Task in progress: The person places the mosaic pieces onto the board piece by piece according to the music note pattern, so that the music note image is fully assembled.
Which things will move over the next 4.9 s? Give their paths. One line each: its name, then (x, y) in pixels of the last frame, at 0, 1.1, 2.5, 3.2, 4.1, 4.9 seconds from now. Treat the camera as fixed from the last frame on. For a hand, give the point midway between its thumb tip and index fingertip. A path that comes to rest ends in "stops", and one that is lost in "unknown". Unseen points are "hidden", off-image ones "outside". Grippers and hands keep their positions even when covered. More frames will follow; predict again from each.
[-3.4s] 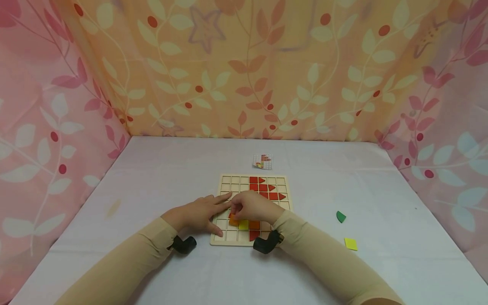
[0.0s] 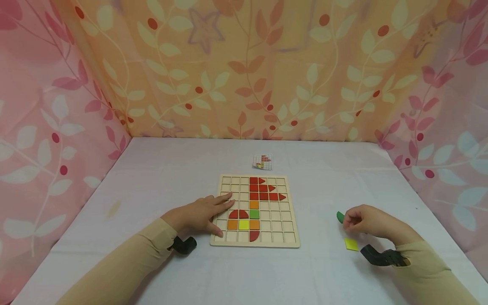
yellow square mosaic tile: (352, 244) (344, 241) (255, 219) (243, 233) stops
right hand: (347, 233) (347, 240) (254, 220) (243, 231) (244, 234) (269, 211)

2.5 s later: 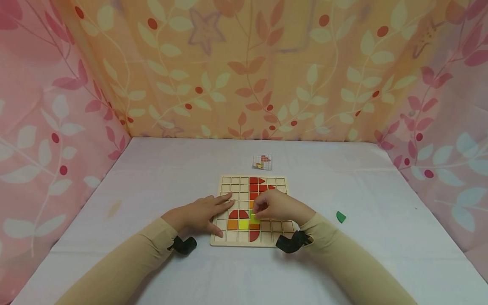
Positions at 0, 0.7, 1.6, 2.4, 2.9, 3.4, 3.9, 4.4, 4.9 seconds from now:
yellow square mosaic tile: (255, 219) (243, 233) stops
green quarter-circle mosaic tile: (341, 217) (341, 217) (341, 217) (341, 217) (341, 217) (341, 217) (337, 214) (325, 209) (287, 208)
right hand: (254, 220) (243, 231) (244, 234) (269, 211) (318, 203) (341, 215) (339, 218) (325, 213) (284, 207)

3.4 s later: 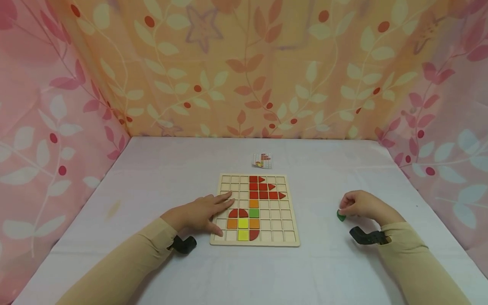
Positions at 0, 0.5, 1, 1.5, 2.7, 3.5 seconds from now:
green quarter-circle mosaic tile: (341, 216) (337, 213) (325, 208) (287, 208) (232, 234) (233, 235)
right hand: (341, 214) (339, 217) (325, 212) (283, 206) (225, 231) (229, 233)

